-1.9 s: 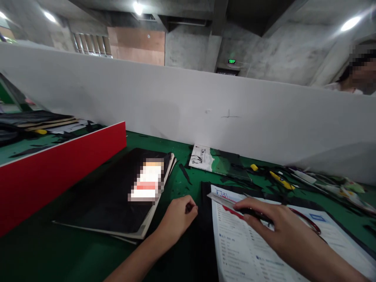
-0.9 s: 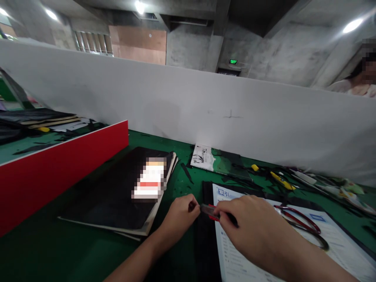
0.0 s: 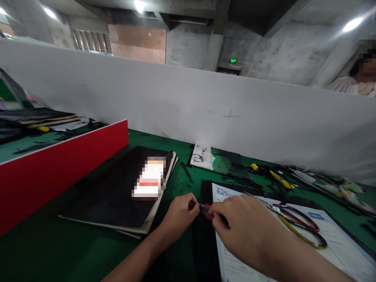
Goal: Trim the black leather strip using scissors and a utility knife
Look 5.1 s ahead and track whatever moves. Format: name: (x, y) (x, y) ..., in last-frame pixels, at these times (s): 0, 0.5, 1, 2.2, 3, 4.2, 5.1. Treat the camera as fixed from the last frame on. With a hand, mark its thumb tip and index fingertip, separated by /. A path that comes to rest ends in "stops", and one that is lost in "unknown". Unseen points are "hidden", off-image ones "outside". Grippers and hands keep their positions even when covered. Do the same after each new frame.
red and black utility knife: (219, 215) (218, 216) (218, 217) (221, 223) stops
right hand: (218, 213)/(219, 228) (218, 213)/(219, 229) (218, 214)/(218, 229) (222, 217)/(226, 237) (226, 220)/(229, 241) (225, 217)/(228, 238) (227, 221)/(232, 242)

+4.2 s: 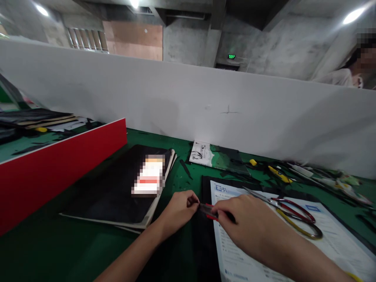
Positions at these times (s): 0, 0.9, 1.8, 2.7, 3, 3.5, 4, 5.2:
red and black utility knife: (220, 214) (220, 216) (222, 221) (232, 240) (229, 237) (228, 222) (240, 243) hidden
left hand: (196, 204)/(199, 205) (197, 203)/(198, 205) (197, 203)/(198, 205) (196, 204)/(198, 206) (196, 203)/(197, 205) (197, 203)/(197, 205) (197, 203)/(197, 205) (203, 214)/(198, 213)
right hand: (223, 211)/(226, 231) (225, 214)/(229, 235) (225, 221)/(229, 240) (229, 237)/(226, 251) (231, 237)/(225, 253) (233, 221)/(229, 239) (246, 245)/(238, 264) unknown

